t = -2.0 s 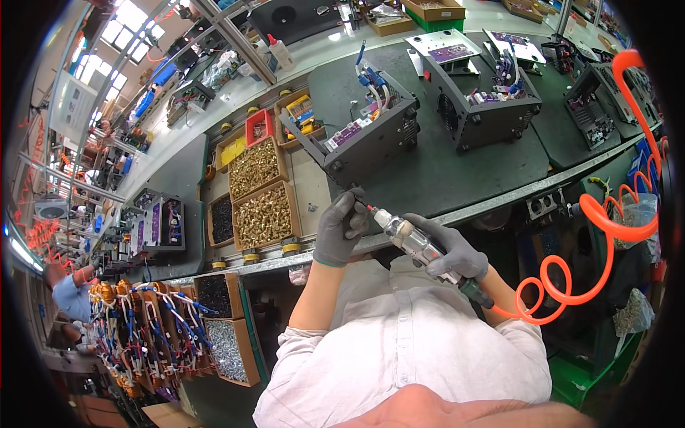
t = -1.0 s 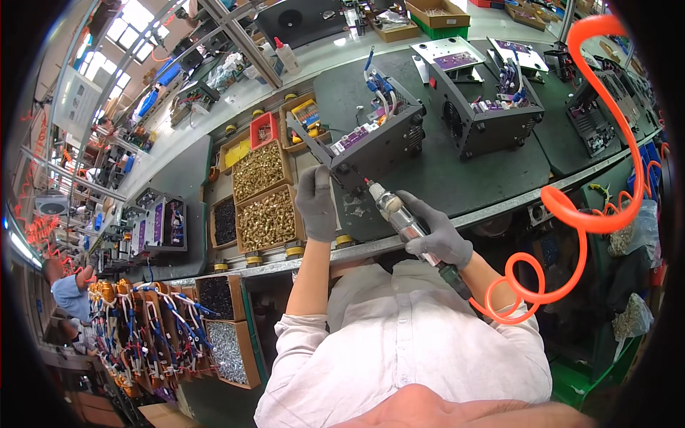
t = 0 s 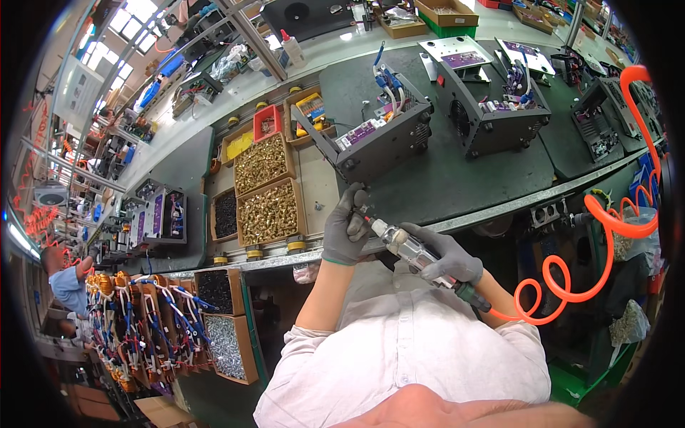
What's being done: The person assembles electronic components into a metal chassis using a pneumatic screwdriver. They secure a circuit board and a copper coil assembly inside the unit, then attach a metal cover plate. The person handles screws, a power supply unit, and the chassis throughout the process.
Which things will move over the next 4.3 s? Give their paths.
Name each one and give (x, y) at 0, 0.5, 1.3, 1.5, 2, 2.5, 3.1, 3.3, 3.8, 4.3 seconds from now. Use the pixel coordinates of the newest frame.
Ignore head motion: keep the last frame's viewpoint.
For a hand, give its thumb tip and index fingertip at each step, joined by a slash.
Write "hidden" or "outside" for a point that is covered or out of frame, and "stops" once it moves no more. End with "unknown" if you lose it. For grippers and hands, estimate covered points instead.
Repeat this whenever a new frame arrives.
pneumatic screwdriver with orange hose: (421, 257) (417, 257) (410, 235) (415, 239) (443, 259) (512, 231) (534, 211) (530, 208) (522, 210) (520, 208)
grey metal chassis with purple circuit board: (497, 114) (497, 114) (497, 114) (497, 114) (497, 114) (497, 114) (471, 121) (471, 126) stops
left hand: (345, 196)/(356, 185) (345, 198)/(355, 184) (347, 215)/(353, 204) (336, 215)/(349, 207) (368, 201)/(389, 203) (471, 167)/(469, 182) (494, 110)/(468, 115) (486, 111)/(469, 121) (480, 113)/(466, 123) (480, 115)/(466, 123)
right hand: (425, 278)/(402, 228) (417, 279)/(403, 224) (406, 246)/(404, 199) (417, 257)/(408, 212) (452, 284)/(427, 231) (515, 258)/(508, 203) (541, 223)/(528, 182) (535, 222)/(522, 180) (527, 222)/(514, 176) (527, 222)/(514, 177)

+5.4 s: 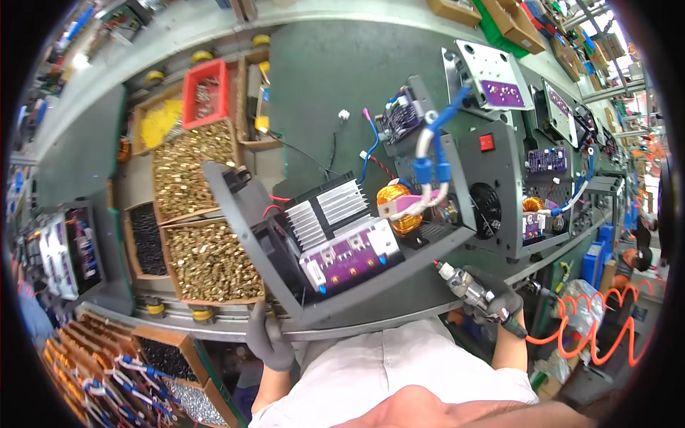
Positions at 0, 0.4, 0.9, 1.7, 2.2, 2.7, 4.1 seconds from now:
pneumatic screwdriver with orange hose: (476, 295) (507, 308) (476, 304) (460, 352) (471, 348) (468, 307) (469, 330)
left hand: (266, 320)/(261, 305) (252, 339)/(241, 321) (239, 316)/(239, 306) (403, 306)/(414, 306) (435, 283)/(438, 293) (387, 292)/(398, 283) (399, 282)/(410, 273)
right hand: (490, 313)/(462, 268) (502, 311)/(471, 273) (492, 315)/(461, 271) (469, 373)/(446, 322) (470, 369)/(468, 314) (471, 322)/(479, 269) (472, 349)/(466, 295)

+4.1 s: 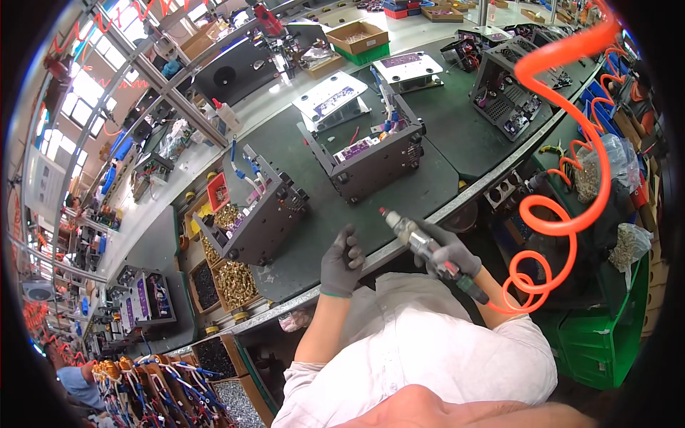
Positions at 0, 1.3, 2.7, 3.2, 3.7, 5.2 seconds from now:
pneumatic screwdriver with orange hose: (430, 249) (403, 239) (387, 268) (372, 280) (389, 280) (401, 247)
left hand: (342, 235)/(352, 228) (340, 176)/(333, 161) (205, 364)/(207, 368) (267, 277)/(278, 269) (309, 243)/(322, 238) (346, 172)/(341, 158)
right hand: (438, 261)/(412, 224) (398, 251)/(390, 207) (388, 274)/(368, 245) (392, 295)/(355, 256) (400, 297)/(371, 251) (396, 257)/(397, 214)

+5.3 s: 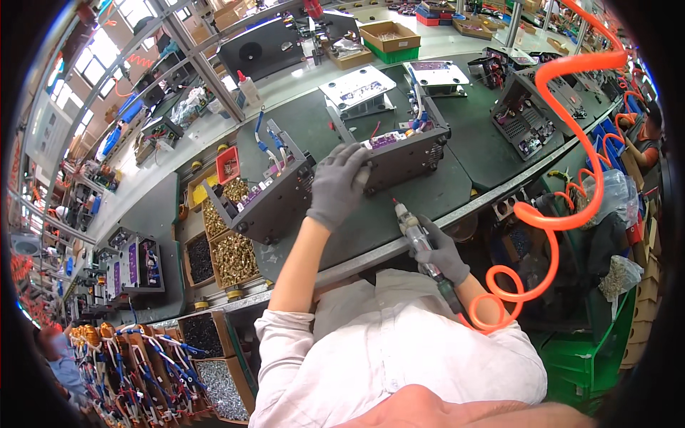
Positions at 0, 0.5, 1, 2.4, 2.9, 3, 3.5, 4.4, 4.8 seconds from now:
pneumatic screwdriver with orange hose: (423, 246) (456, 171) (456, 171) (456, 171) (477, 154) (476, 155) (437, 171) (449, 182) (459, 179)
grey metal chassis with purple circuit board: (268, 195) (269, 194) (264, 216) (323, 210) (328, 205) stops
grey metal chassis with purple circuit board: (398, 148) (398, 148) (391, 146) (297, 158) stops
left hand: (363, 168)/(360, 149) (217, 176)/(215, 179) (221, 250)/(221, 249) (374, 265)/(367, 247) (307, 258)/(278, 246) (306, 259)/(277, 246) (252, 252)/(245, 243) (220, 241)/(221, 236) (216, 248)/(220, 244)
right hand: (420, 258)/(419, 218) (439, 164)/(437, 144) (346, 151)/(360, 147) (433, 164)/(425, 143) (464, 158)/(462, 141) (475, 152)/(475, 132) (428, 154)/(430, 131) (455, 165)/(459, 140) (452, 174)/(465, 150)

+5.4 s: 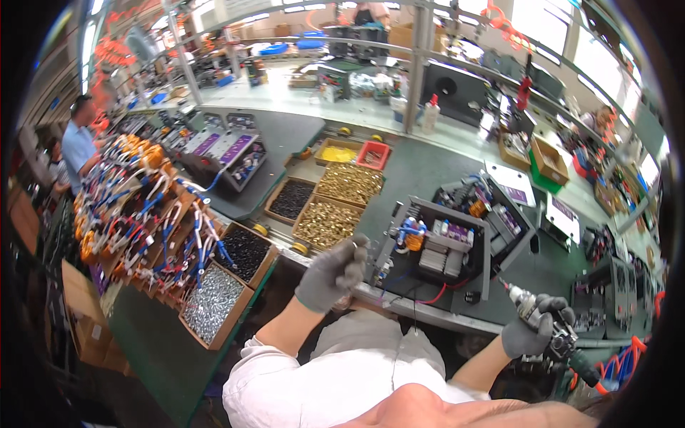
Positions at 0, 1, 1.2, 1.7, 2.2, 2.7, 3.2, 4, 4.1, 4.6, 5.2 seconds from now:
pneumatic screwdriver with orange hose: (550, 330) (561, 238) (539, 182) (493, 168) (477, 162) (466, 155) (466, 156) (545, 253) (544, 279) (559, 305) (568, 174)
left hand: (347, 246)/(362, 241) (428, 281)/(431, 261) (421, 230)/(429, 202) (426, 214)/(428, 196) (427, 216)/(429, 197) (333, 191)/(338, 187) (358, 219)/(372, 214) (423, 238)/(438, 245) (435, 243)/(450, 252) (469, 239)/(480, 252) (454, 190)/(437, 192)
right hand: (543, 320)/(563, 306) (536, 234)/(547, 204) (512, 186)/(519, 161) (463, 175)/(469, 159) (453, 172)/(458, 159) (446, 168)/(448, 160) (447, 171)/(448, 158) (517, 254)/(535, 221) (526, 281)/(553, 250) (542, 292)/(574, 277) (549, 170)/(559, 158)

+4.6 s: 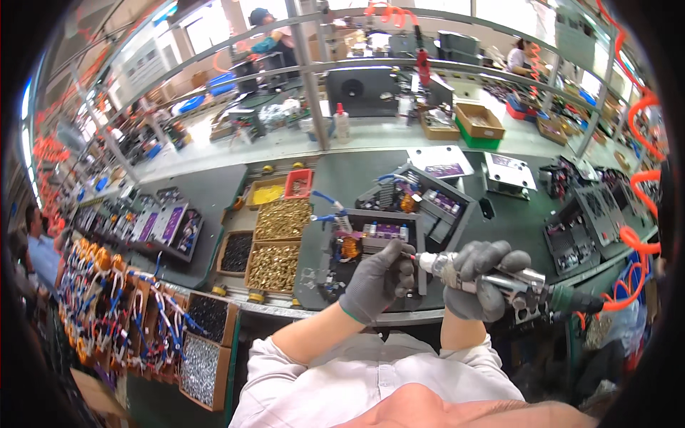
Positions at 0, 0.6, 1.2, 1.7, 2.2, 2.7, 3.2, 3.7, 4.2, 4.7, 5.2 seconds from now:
pneumatic screwdriver with orange hose: (512, 286) (492, 134) (468, 137) (446, 143) (454, 135) (453, 151) (474, 143) (525, 184) (567, 227) hidden hidden
grey metal chassis with purple circuit board: (369, 246) (369, 246) (369, 246) (369, 246) (369, 246) (369, 246) (369, 246) (369, 246) (369, 246) (379, 257) (348, 245)
grey metal chassis with purple circuit board: (426, 203) (426, 203) (432, 189) (429, 191) (428, 194) (414, 190) (421, 210) (420, 208) (422, 211) (430, 211) (422, 221)
left hand: (396, 245)/(414, 253) (381, 193)/(366, 200) (400, 199)/(389, 202) (397, 196)/(387, 199) (397, 196)/(386, 202) (396, 205)/(391, 208) (398, 195)/(391, 195) (401, 193)/(393, 196) (397, 191)/(392, 191) (448, 302)/(452, 285) (353, 292)/(345, 276)
right hand: (484, 282)/(517, 256) (469, 139)/(477, 123) (447, 143)/(452, 131) (428, 150)/(437, 136) (434, 146)/(439, 137) (442, 147)/(445, 142) (464, 142)/(465, 129) (489, 244)/(495, 232) (498, 273)/(505, 261) (472, 229)/(475, 220) (457, 220)/(461, 218)

